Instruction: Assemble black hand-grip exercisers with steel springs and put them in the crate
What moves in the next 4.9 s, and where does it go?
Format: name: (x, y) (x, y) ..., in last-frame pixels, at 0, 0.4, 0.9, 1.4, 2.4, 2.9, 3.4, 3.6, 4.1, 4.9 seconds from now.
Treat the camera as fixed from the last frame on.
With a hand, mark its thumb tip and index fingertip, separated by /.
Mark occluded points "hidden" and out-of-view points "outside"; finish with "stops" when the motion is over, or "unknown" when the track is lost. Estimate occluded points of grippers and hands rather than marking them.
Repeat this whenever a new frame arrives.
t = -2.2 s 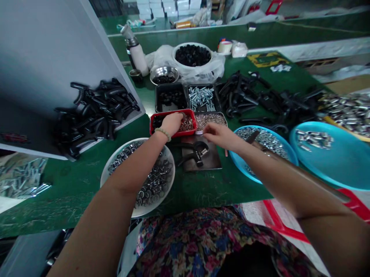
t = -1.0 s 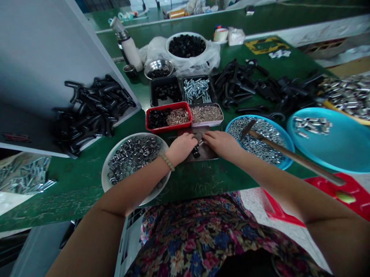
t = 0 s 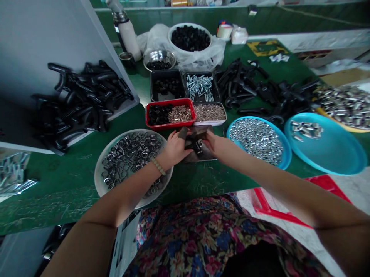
wooden-handled hammer: (223, 148) (285, 161) hidden hidden (281, 155) (281, 155) (281, 155) (281, 155) (277, 151) (234, 149)
black hand-grip exerciser: (195, 144) (202, 143) (201, 147) stops
left hand: (191, 150)/(191, 133) (196, 146)/(200, 142) (204, 121)/(199, 122) (208, 104)/(208, 105) (200, 143)/(196, 143) (200, 148)/(197, 148) (200, 152)/(198, 149) (199, 153)/(196, 151) (199, 153)/(195, 153) (199, 153)/(195, 155)
right hand: (209, 140)/(207, 137) (254, 138)/(255, 134) (212, 111)/(212, 112) (216, 109)/(214, 107) (208, 134)/(207, 135) (207, 134)/(206, 135) (206, 133)/(205, 134) (207, 136)/(205, 137) (263, 146)/(263, 138) (229, 146)/(223, 135)

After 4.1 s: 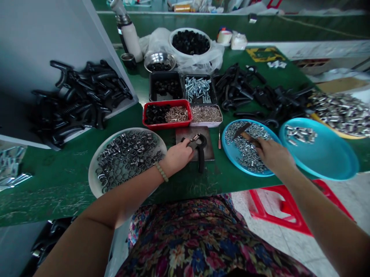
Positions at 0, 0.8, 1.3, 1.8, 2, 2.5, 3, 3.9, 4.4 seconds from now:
wooden-handled hammer: (269, 153) (225, 148) (221, 158) (245, 154) (244, 157) (240, 163) (238, 163) (266, 154) (269, 164)
left hand: (193, 152)/(189, 152) (193, 153)/(189, 155) (196, 110)/(192, 111) (203, 106)/(202, 107) (201, 117)/(203, 118) (201, 144)/(199, 143) (197, 152)/(198, 150) (163, 119)/(163, 119) (168, 122)/(172, 119)
right hand: (256, 148)/(257, 140) (222, 146)/(217, 136) (217, 156)/(213, 146) (236, 149)/(232, 141) (235, 152)/(232, 144) (231, 155)/(228, 147) (229, 158)/(226, 149) (254, 151)/(258, 138) (201, 153)/(206, 153)

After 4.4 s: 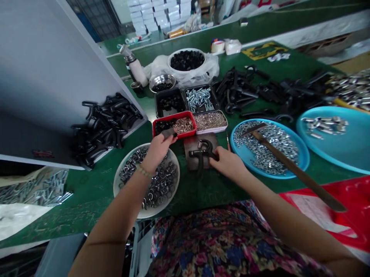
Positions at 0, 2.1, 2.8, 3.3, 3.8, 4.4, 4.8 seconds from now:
black hand-grip exerciser: (203, 155) (99, 191) stops
black adjustment knob: hidden hidden (199, 140) (201, 169) (196, 170) hidden hidden
silver bolt: hidden (209, 112) (206, 144) (207, 163) (190, 166) (196, 168) (228, 163)
right hand: (209, 160)/(215, 158) (206, 113)/(207, 111) (206, 147)/(203, 144) (209, 163)/(210, 169) (199, 172)/(196, 167) (207, 179)/(197, 178) (233, 172)/(222, 162)

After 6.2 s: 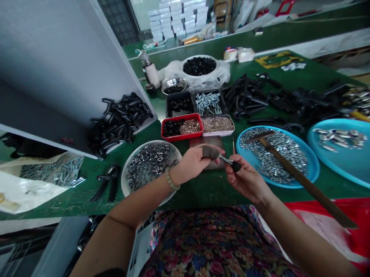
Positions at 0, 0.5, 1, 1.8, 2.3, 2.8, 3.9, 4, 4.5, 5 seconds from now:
black T-shaped grip handle: hidden hidden hidden hidden (125, 126) (134, 126) (204, 161) (205, 163) (205, 163) (204, 150)
black adjustment knob: (236, 166) (225, 166) (225, 161) (221, 168) (218, 164) (220, 163) (219, 173) (221, 175) (219, 166) (208, 158)
silver bolt: (226, 160) (219, 160) (217, 156) (213, 158) (211, 159) (214, 157) (216, 167) (215, 168) hidden hidden
left hand: (215, 157)/(220, 159) (216, 159)/(226, 158) (212, 156)/(213, 152) (203, 141)/(211, 145) (136, 132)/(128, 129) (147, 124)/(146, 129) (218, 167)/(211, 158) (218, 172)/(213, 161) (216, 167)/(210, 156) (206, 160)/(209, 150)
right hand: (235, 168)/(231, 162) (228, 165)/(225, 161) (225, 162)/(222, 158) (222, 167)/(220, 164) (220, 164)/(217, 161) (221, 165)/(218, 160) (222, 179)/(216, 174) (224, 177)/(219, 171) (219, 167)/(216, 159) (193, 127)/(192, 127)

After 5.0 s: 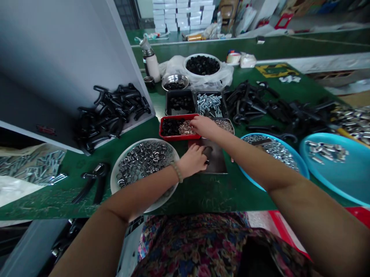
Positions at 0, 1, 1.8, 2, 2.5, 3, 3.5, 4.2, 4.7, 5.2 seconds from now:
wooden-handled hammer: (295, 181) (295, 181) (265, 168) (234, 160) (303, 176) (319, 177) stops
black T-shaped grip handle: (203, 154) (204, 155) (205, 154) (204, 157) (209, 151) (209, 153) (205, 159) (205, 155) (216, 155) (208, 153)
steel spring: hidden hidden hidden hidden hidden (313, 145) (227, 156) (216, 155) (214, 142) (204, 137)
left hand: (205, 165)/(208, 153) (206, 163)/(204, 147) (206, 163)/(204, 151) (205, 163)/(204, 148) (210, 148)/(215, 148) (218, 148)/(207, 140) (216, 155)/(205, 147) (221, 161)/(215, 144) (222, 148)/(220, 146) (210, 142)/(207, 147)
right hand: (194, 129)/(193, 128) (210, 148)/(210, 150) (247, 153)/(245, 147) (222, 153)/(218, 146) (270, 155)/(270, 151) (306, 145)/(299, 143) (230, 153)/(228, 154) (222, 157)/(220, 155) (237, 123)/(232, 121) unknown

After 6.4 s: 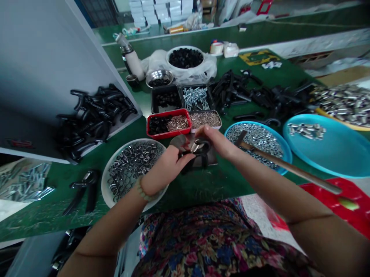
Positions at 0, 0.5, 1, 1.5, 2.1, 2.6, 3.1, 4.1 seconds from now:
wooden-handled hammer: (280, 162) (280, 162) (280, 162) (280, 162) (280, 162) (265, 159) (228, 148) hidden
black T-shaped grip handle: (188, 159) (190, 155) (190, 155) (190, 155) (193, 155) (196, 154) (195, 154) (200, 153)
black hooked grip handle: (202, 148) (191, 144) (191, 144) (191, 144) (194, 143) (196, 142) (193, 143) (202, 148)
black adjustment knob: hidden (198, 161) (198, 161) (198, 161) (198, 161) (202, 160) (201, 160) (189, 141)
steel spring: (195, 147) (201, 150) (201, 150) (201, 150) (202, 149) (203, 147) (202, 147) (201, 143)
left hand: (194, 151)/(192, 147) (176, 123)/(175, 124) (174, 118)/(175, 119) (184, 136)/(187, 133) (190, 144)/(192, 142) (195, 152)/(194, 147) (191, 157)/(192, 145) (193, 151)/(192, 155)
right hand: (195, 126)/(194, 137) (182, 117)/(181, 118) (183, 118)/(182, 119) (204, 136)/(204, 138) (207, 147)/(207, 146) (240, 145)/(239, 140) (216, 142)/(212, 140) (212, 120)/(212, 118)

